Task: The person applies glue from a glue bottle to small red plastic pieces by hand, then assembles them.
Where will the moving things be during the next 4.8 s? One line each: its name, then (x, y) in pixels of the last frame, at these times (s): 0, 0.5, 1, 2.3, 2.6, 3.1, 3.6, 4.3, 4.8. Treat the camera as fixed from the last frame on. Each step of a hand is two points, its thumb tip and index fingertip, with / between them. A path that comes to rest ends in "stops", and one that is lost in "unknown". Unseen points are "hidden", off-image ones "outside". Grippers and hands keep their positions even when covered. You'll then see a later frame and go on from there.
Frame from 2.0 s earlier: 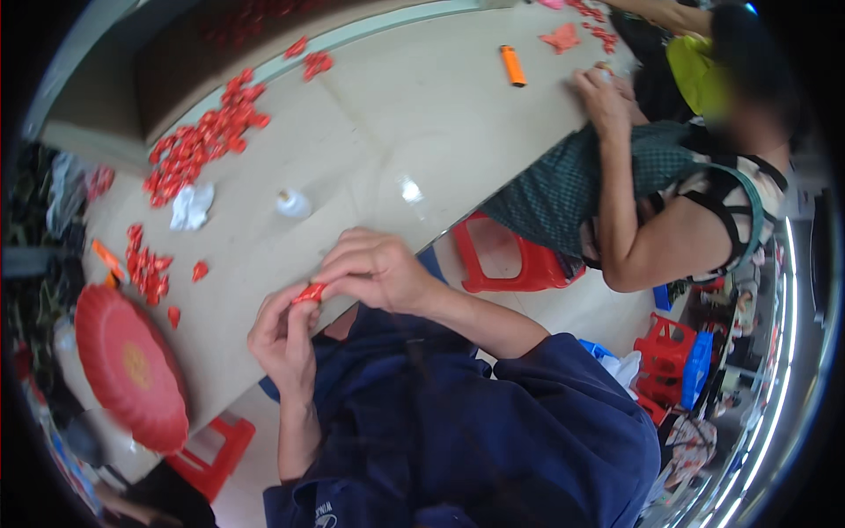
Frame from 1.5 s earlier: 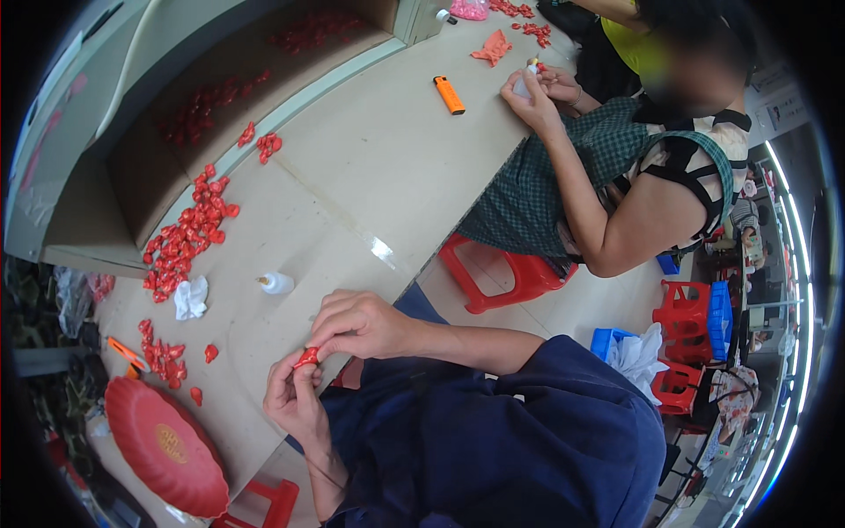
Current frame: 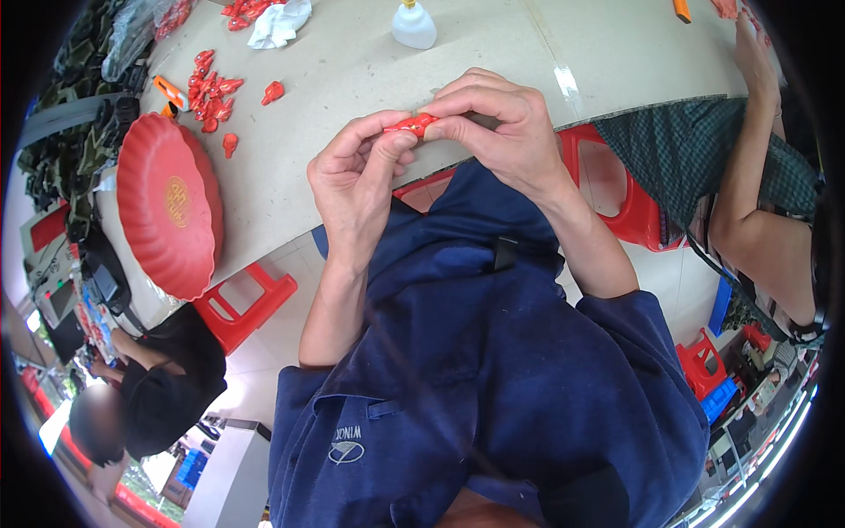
joined red plastic figure: (416, 124) (417, 126) (417, 125) outside outside stops
red plastic tapered piece: (273, 92) (273, 92) (273, 92) (273, 92) (282, 88) (354, 129) (355, 128) (357, 138) (359, 134)
white glue bottle with yellow nozzle: (415, 26) (415, 26) (415, 26) (415, 26) (415, 26) (416, 21) (476, 126) (450, 143) (451, 143)
left hand: (404, 129)/(404, 114) (405, 129)/(406, 116) (404, 130)/(407, 116) (283, 113)/(265, 96) (291, 92)/(277, 74) (352, 137)/(355, 109) stops
right hand: (430, 123)/(428, 118) (431, 125)/(429, 117) (433, 125)/(428, 114) outside outside (428, 47)/(423, 8) (466, 153)/(470, 93) (443, 171)/(446, 119) (443, 171)/(446, 122)

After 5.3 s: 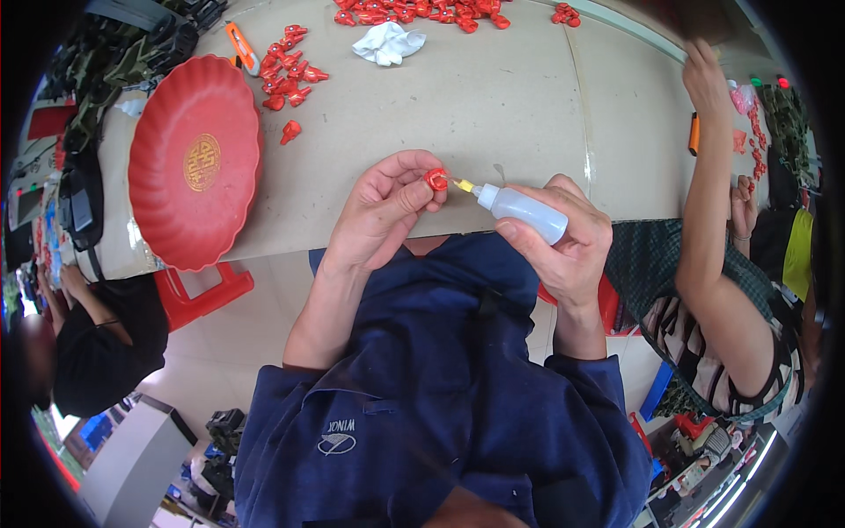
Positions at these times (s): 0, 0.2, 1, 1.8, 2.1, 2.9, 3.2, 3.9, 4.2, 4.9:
red plastic tapered piece: (436, 180) (435, 179) (434, 176) (438, 173) (433, 173) (437, 177) (442, 181) (457, 189) (465, 193) (472, 199)
red plastic rounded piece: hidden hidden hidden hidden hidden (575, 23) (580, 73) (564, 139) (493, 192) (484, 197)
white glue bottle with yellow nozzle: (524, 213) (530, 212) (528, 218) (530, 207) (542, 135) (514, 104) stops
left hand: (427, 187)/(439, 163) (428, 186)/(438, 161) (428, 187)/(430, 161) (426, 175)/(440, 157) (418, 173)/(434, 158) (421, 175)/(435, 161) (428, 181)/(439, 167) (443, 190)/(451, 171) (456, 198)/(460, 178) (464, 201)/(465, 189)
right hand: (497, 228)/(513, 192) (502, 226)/(518, 190) (502, 232)/(518, 200) (505, 222)/(518, 189) (524, 145)/(534, 115) (579, 28)/(588, 21) (581, 82)/(580, 71) (566, 148)/(568, 132) (498, 195)/(492, 181) (487, 207)/(487, 187)

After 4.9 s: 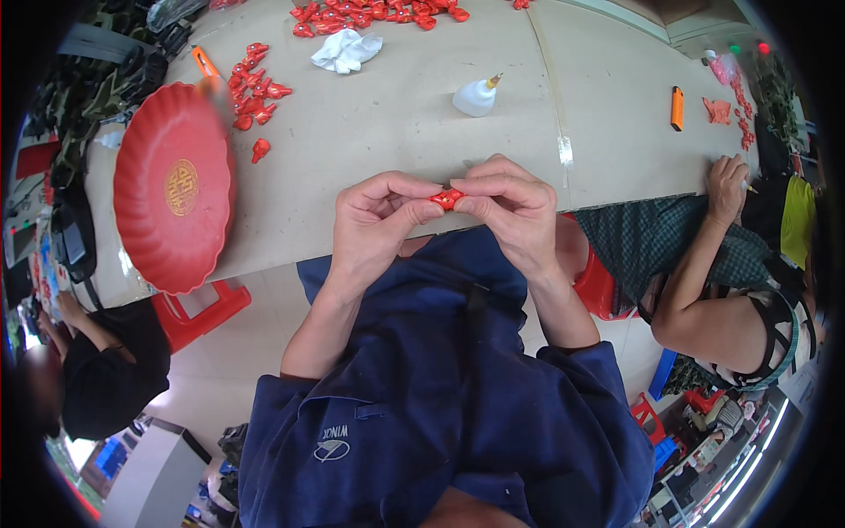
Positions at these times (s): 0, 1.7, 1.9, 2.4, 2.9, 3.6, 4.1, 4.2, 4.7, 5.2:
right hand: (459, 206)/(456, 186) (444, 194)/(450, 179) (444, 194)/(451, 177) (443, 201)/(450, 182) stops

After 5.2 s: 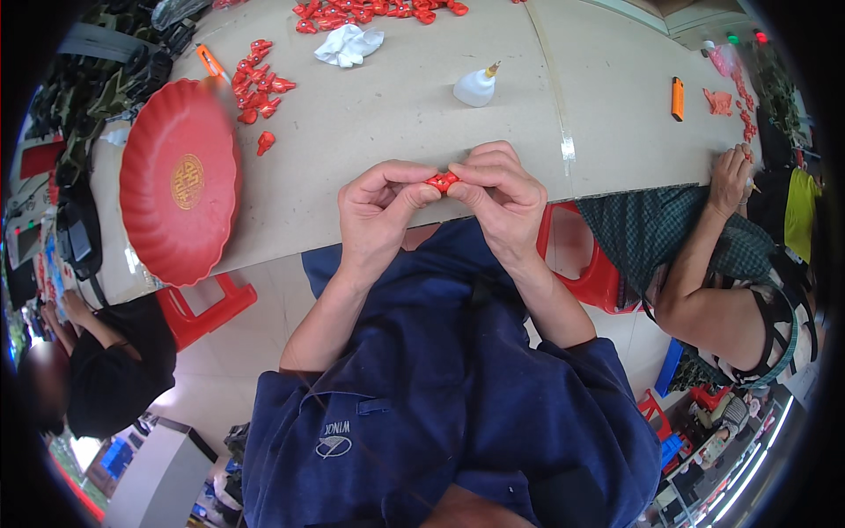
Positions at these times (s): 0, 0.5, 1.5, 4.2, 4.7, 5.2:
left hand: (429, 187)/(429, 173) (429, 181)/(431, 165) (431, 182)/(436, 157) stops

